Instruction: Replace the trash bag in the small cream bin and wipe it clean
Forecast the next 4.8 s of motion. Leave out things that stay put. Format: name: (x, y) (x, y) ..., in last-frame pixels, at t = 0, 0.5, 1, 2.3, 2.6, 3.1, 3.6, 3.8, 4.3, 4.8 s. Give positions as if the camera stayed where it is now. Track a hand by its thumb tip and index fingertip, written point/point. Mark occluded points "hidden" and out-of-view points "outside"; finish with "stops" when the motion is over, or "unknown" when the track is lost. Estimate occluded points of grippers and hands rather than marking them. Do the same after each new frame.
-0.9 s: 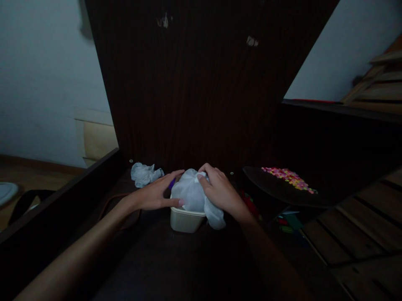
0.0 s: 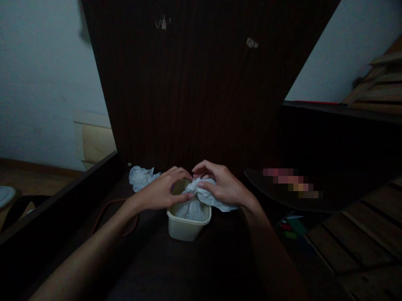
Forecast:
white plastic trash bag: (196, 201) (190, 200) (190, 202) (189, 203) (190, 204) (190, 203) stops
left hand: (195, 196)/(195, 183) (192, 177)/(190, 178) (194, 176)/(184, 170) (194, 178)/(192, 174) (195, 181)/(197, 180) (195, 179)/(196, 183) (196, 178)/(191, 183) (196, 176)/(192, 182) (194, 175)/(190, 181) (193, 171)/(186, 179)
right hand: (199, 183)/(192, 175) (200, 179)/(196, 179) (196, 184)/(192, 183) (196, 187)/(191, 186) (202, 190)/(200, 195) (204, 189)/(202, 195) (199, 187)/(197, 186) (194, 188)/(197, 185) (195, 188)/(196, 192) (186, 189)/(192, 187)

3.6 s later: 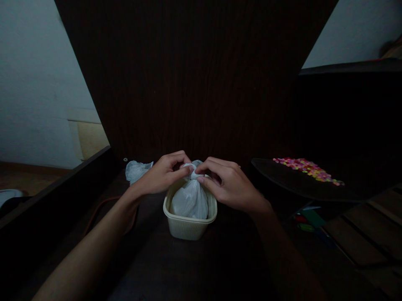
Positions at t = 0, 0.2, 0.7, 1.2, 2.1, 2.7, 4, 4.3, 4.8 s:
white plastic trash bag: (190, 197) (190, 198) (190, 197) (187, 197) (190, 197) (189, 191) (197, 162) (198, 147) (199, 147)
left hand: (196, 168)/(191, 175) (195, 166)/(192, 174) (193, 166)/(190, 173) (192, 160)/(185, 171) (198, 161)/(190, 171) (189, 157)/(184, 164) (187, 162)/(183, 137) (185, 152)/(184, 138) (189, 166)/(183, 130)
right hand: (200, 179)/(197, 178) (194, 180)/(197, 177) (195, 181)/(197, 185) (186, 182)/(192, 180) (190, 180)/(199, 177) (196, 189)/(207, 189) (230, 148)/(241, 145) (255, 150)/(241, 124) (228, 149)/(250, 144)

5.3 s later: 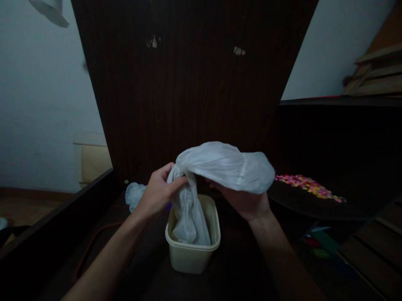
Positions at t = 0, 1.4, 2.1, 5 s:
white plastic trash bag: (201, 171) (194, 174) (188, 220) (201, 262)
left hand: (192, 178)/(184, 177) (162, 160)/(154, 134) (180, 221)/(187, 188) outside
right hand: (241, 170)/(221, 170) (229, 157)/(229, 149) (215, 189)/(208, 180) outside

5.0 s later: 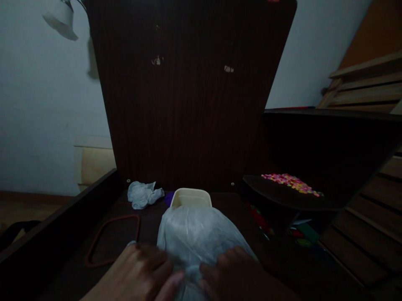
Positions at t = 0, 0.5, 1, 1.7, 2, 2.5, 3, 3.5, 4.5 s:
white plastic trash bag: (198, 242) (192, 247) (176, 237) (186, 217) (188, 229) (187, 235) stops
left hand: (177, 272)/(167, 286) (152, 258)/(162, 222) (160, 222)/(155, 188) (177, 184)/(173, 166) (175, 193)/(181, 203) (177, 221)/(179, 219) (162, 214)/(162, 218) (164, 236)/(163, 238) unknown
right hand: (199, 286)/(209, 280) (229, 243)/(222, 225) (214, 250)/(215, 247) (217, 211)/(215, 211) (214, 214)/(209, 206) (210, 222)/(208, 229) (220, 212)/(218, 218) (212, 227)/(215, 232) (212, 209)/(214, 214)

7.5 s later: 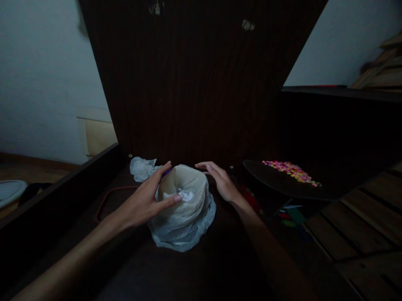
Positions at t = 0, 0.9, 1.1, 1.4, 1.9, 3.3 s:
white plastic trash bag: (183, 207) (181, 207) (180, 201) (181, 200) (182, 201) (181, 196)
left hand: (180, 197)/(171, 164) (168, 232)/(159, 192) (154, 223)/(158, 209) (147, 204)/(150, 203) (154, 220)/(151, 207) (156, 187)/(165, 175)
right hand: (206, 165)/(197, 168) (201, 220)/(198, 203) (205, 208)/(209, 209) (210, 200)/(209, 195) (213, 193)/(212, 180) (207, 176)/(199, 175)

